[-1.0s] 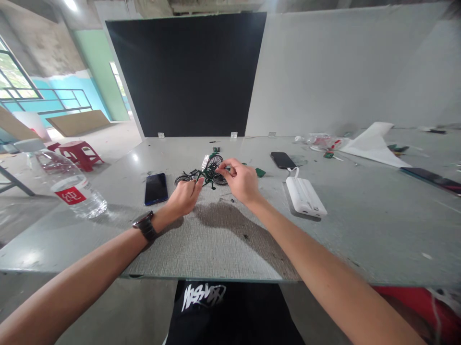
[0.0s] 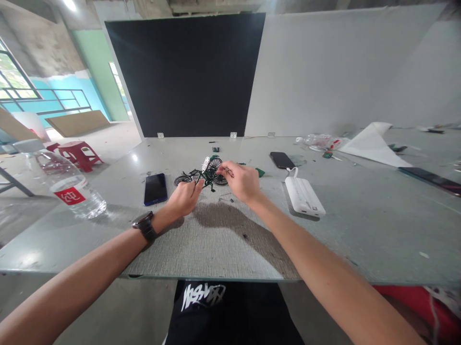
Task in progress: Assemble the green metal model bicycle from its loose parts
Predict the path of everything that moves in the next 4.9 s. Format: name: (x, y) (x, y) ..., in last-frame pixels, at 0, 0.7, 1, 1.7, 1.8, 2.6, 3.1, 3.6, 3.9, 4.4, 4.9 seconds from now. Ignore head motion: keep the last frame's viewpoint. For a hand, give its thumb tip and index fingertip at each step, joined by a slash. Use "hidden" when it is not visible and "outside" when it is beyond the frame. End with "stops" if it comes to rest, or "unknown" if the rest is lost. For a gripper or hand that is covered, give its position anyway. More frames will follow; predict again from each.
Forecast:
left hand: (199, 188)/(201, 187) (195, 172)/(190, 190) (200, 175)/(193, 196) (199, 173)/(192, 192) (197, 172)/(191, 189) (201, 177)/(194, 197) (199, 176)/(195, 195) (200, 178)/(197, 192) (203, 185)/(201, 190) (210, 191)/(202, 188) (203, 174)/(205, 181)
right hand: (219, 168)/(219, 171) (209, 184)/(209, 185) (212, 177)/(211, 177) (212, 179)/(213, 178) (210, 183)/(212, 182) (206, 181)/(211, 181) (205, 183)/(207, 185) (205, 181)/(207, 184) (203, 181)/(205, 180) (201, 180)/(220, 188) (212, 173)/(222, 188)

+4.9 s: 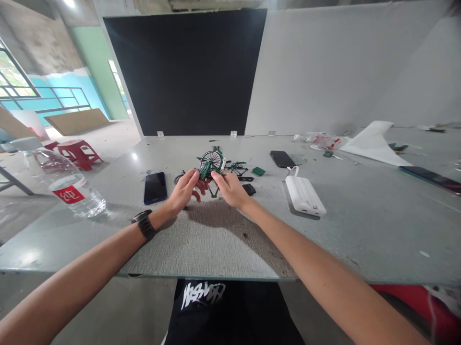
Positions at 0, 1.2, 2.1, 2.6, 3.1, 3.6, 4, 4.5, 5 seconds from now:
green model bicycle frame with rear wheel: (210, 166) (187, 165) (179, 165) (181, 165) (182, 164) (183, 164) stops
left hand: (203, 172)/(205, 180) (194, 170)/(190, 174) (187, 167)/(180, 171) (190, 169)/(183, 175) (191, 169)/(184, 177) (192, 169)/(184, 177) (192, 169)/(184, 177) (193, 170)/(184, 179) (195, 172)/(186, 180)
right hand: (212, 172)/(222, 187) (244, 167)/(245, 162) (241, 176)/(241, 179) (242, 168)/(241, 171) (235, 167)/(237, 168) (229, 162)/(232, 163) (234, 166)/(232, 166) (234, 164)/(234, 164) (234, 169)/(238, 170)

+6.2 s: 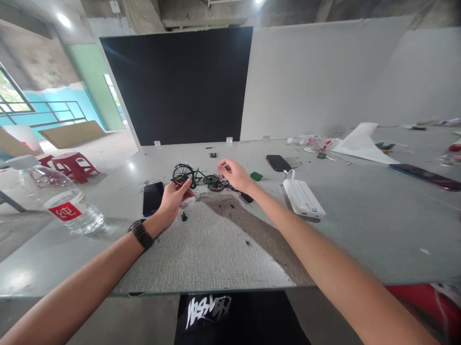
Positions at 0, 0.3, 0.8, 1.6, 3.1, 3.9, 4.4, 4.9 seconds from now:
left hand: (194, 179)/(189, 185) (193, 178)/(189, 185) (194, 180)/(191, 183) (199, 184)/(197, 183) (202, 188)/(201, 186) (199, 185)/(197, 188) (197, 182)/(192, 188) (200, 185)/(198, 187)
right hand: (216, 166)/(219, 172) (199, 180)/(205, 184) (201, 181)/(197, 183) (199, 185)/(198, 183) (200, 184)/(197, 185) (197, 192)/(201, 192) (196, 189)/(201, 189) (201, 182)/(200, 182)

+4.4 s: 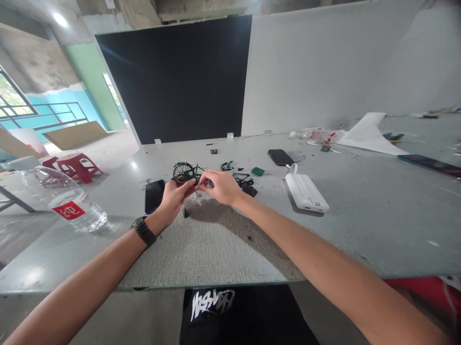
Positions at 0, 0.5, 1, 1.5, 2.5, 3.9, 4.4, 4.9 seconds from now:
left hand: (197, 179)/(192, 185) (201, 182)/(198, 183) (204, 186)/(202, 186) (205, 187)/(202, 189) (206, 188)/(204, 186) (196, 179)/(191, 183) stops
right hand: (197, 186)/(202, 186) (202, 179)/(200, 179) (199, 180)/(196, 184) (198, 184)/(190, 183) (203, 183)/(202, 185) (191, 187)/(201, 186) (194, 185)/(201, 181) (192, 190)/(196, 178)

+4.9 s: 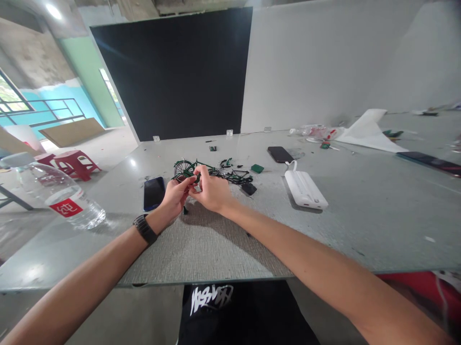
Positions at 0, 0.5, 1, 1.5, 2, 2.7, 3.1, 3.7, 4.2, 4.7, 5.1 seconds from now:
left hand: (197, 177)/(194, 180) (195, 176)/(191, 179) (195, 175)/(191, 180) (193, 173)/(188, 178) (194, 173)/(191, 176) (191, 169)/(192, 176) (195, 174)/(196, 174) stops
right hand: (191, 187)/(195, 175) (190, 185)/(198, 176) (192, 184)/(197, 176) (190, 184)/(201, 178) (193, 178)/(193, 181) (196, 174)/(198, 182) (196, 173)/(197, 184) (190, 184)/(198, 183) (191, 185)/(196, 175) (190, 188)/(192, 172) (191, 188)/(192, 172)

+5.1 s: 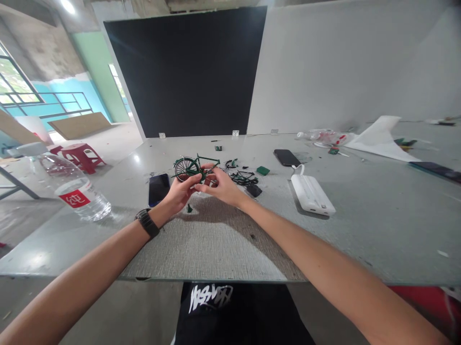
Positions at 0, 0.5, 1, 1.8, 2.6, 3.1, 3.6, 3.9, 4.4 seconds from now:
green model bicycle frame with rear wheel: (191, 169) (185, 167) (178, 165) (181, 166) (182, 167) stops
left hand: (201, 174)/(196, 179) (197, 173)/(193, 176) (190, 168)/(189, 171) (193, 171)/(191, 173) (196, 171)/(192, 178) stops
right hand: (198, 186)/(199, 171) (200, 185)/(200, 172) (222, 168)/(224, 174) (235, 170)/(235, 175) (242, 179)/(238, 183) (238, 179)/(234, 182) stops

